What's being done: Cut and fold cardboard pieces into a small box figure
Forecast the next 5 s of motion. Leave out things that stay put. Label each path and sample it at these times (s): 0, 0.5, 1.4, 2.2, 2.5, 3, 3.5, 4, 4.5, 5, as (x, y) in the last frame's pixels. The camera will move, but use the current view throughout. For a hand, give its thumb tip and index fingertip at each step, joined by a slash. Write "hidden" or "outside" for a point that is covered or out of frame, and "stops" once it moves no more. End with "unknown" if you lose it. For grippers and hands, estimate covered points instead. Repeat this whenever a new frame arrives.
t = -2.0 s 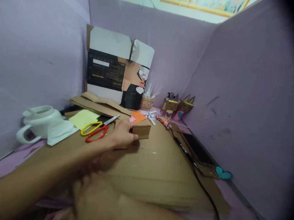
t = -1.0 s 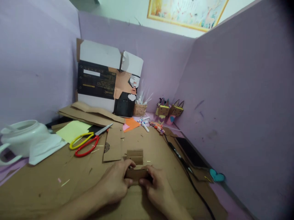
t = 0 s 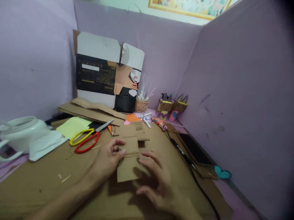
folded cardboard strip with black stripes: (139, 131) (139, 131) (139, 131) (139, 131) (139, 131) (139, 131) (139, 131) (139, 131) (134, 133) (134, 139)
folded cardboard strip with round black print: (129, 160) (138, 172) (138, 163) (139, 166) (139, 166) (139, 165) (135, 162) (127, 162) (109, 145) (119, 144)
left hand: (127, 150)/(124, 145) (122, 189)/(137, 178) (131, 169)/(127, 173) (130, 170)/(128, 173) (132, 167)/(128, 173) (128, 157)/(125, 163) (133, 160)/(140, 154) (123, 152)/(132, 144) (110, 134)/(113, 130) (137, 138)/(139, 138)
right hand: (141, 181)/(141, 160) (150, 184)/(137, 177) (145, 158)/(144, 151) (147, 163)/(133, 157) (148, 160)/(138, 154) (143, 159)/(138, 155) (144, 160)/(138, 155) (144, 146)/(140, 139) (137, 144)/(134, 145) (143, 144)/(140, 132)

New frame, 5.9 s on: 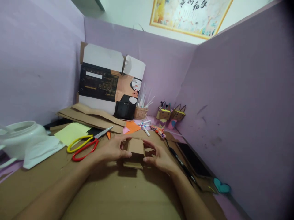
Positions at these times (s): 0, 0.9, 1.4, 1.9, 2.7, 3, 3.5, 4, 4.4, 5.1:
folded cardboard strip with black stripes: (133, 163) (135, 164) (135, 155) (125, 155) (132, 157) (132, 156) (134, 157) (135, 155) (138, 153) (139, 153)
folded cardboard strip with round black print: (135, 150) (136, 151) (135, 150) (134, 151) (135, 151) (135, 151) (136, 152) (136, 151) (138, 149) (141, 149)
left hand: (131, 154)/(134, 140) (123, 168)/(132, 141) (130, 164)/(134, 142) unknown
right hand: (144, 160)/(141, 141) (141, 176)/(141, 141) (139, 155)/(139, 143) (138, 156)/(138, 144) (139, 157)/(139, 145) (138, 156)/(138, 145) (138, 158)/(139, 146) (137, 164)/(142, 140) (140, 158)/(142, 140) (147, 147)/(146, 137)

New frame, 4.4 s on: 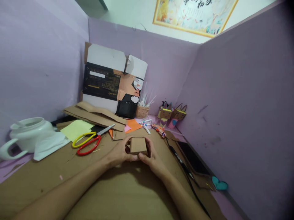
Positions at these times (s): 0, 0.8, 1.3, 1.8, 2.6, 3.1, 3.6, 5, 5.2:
left hand: (139, 158)/(138, 138) (141, 154)/(138, 135) (141, 152)/(140, 135) (138, 145)/(134, 132) (140, 147)/(136, 132) unknown
right hand: (140, 154)/(143, 137) (147, 143)/(146, 135) (148, 144)/(148, 134) (147, 146)/(145, 135) (149, 147)/(147, 142) (149, 146)/(146, 141) unknown

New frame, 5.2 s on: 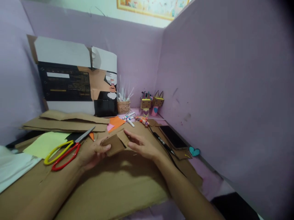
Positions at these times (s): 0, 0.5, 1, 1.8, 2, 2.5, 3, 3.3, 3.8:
folded cardboard strip with black stripes: (116, 144) (117, 150) (116, 150) (115, 149) (114, 148) (117, 147) (118, 145) (119, 146) (120, 148)
folded cardboard strip with round black print: (114, 142) (114, 147) (113, 148) (114, 144) (114, 143) (117, 142) (119, 142) (120, 142) (120, 146)
left hand: (114, 146)/(119, 135) (106, 157)/(115, 136) (107, 155)/(115, 135) (109, 156)/(114, 133) (111, 155)/(113, 133) (117, 155)/(115, 134) (120, 156)/(115, 134) (119, 156)/(116, 134) (114, 149)/(119, 136)
right hand: (128, 145)/(124, 130) (125, 162)/(125, 128) (124, 156)/(120, 135) (130, 149)/(126, 133) (129, 148)/(126, 135) (120, 157)/(126, 131) (121, 151)/(127, 130) (121, 153)/(125, 132) (126, 145)/(126, 132)

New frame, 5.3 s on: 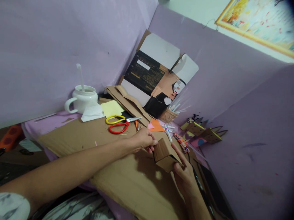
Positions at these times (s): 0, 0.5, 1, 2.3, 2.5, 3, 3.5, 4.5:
folded cardboard strip with black stripes: (164, 155) (166, 156) (164, 154) (185, 150) (182, 152) (176, 158) stops
folded cardboard strip with round black print: (166, 154) (168, 155) (167, 152) (185, 149) (183, 151) (177, 155) (176, 153) (176, 156)
left hand: (157, 143)/(157, 143) (167, 144)/(163, 143) (166, 148)/(162, 142) (176, 163)/(169, 129) (175, 156)/(167, 130) (176, 162)/(176, 140) (171, 160)/(176, 142) (176, 159)/(176, 142)
right hand: (177, 163)/(172, 145) (176, 160)/(174, 145) (168, 161)/(172, 146) (199, 155)/(189, 147) (194, 153)/(180, 145) (184, 151)/(174, 150) (185, 153)/(173, 148) (191, 162)/(175, 146)

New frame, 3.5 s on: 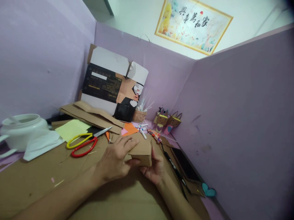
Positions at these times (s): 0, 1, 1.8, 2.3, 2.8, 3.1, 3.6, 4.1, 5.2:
folded cardboard strip with black stripes: (142, 155) (139, 155) (139, 153) (142, 149) (135, 152) (136, 152) (133, 155) (135, 155) (132, 157)
folded cardboard strip with round black print: (142, 151) (140, 154) (141, 152) (144, 146) (137, 148) (137, 149) (133, 151) (137, 150) (133, 153)
left hand: (137, 160)/(138, 141) (137, 158)/(138, 142) (137, 154)/(140, 141) (136, 155)/(138, 143) (137, 164)/(137, 138) (140, 164)/(139, 140) (140, 165)/(132, 137) (132, 140)/(132, 136) (132, 148)/(135, 140)
right hand: (150, 147)/(140, 147) (151, 154)/(141, 145) (150, 148)/(142, 145) (148, 150)/(148, 140) (137, 162)/(142, 142) (135, 162)/(145, 138) (134, 164)/(141, 140) (140, 158)/(142, 142) (138, 161)/(139, 143)

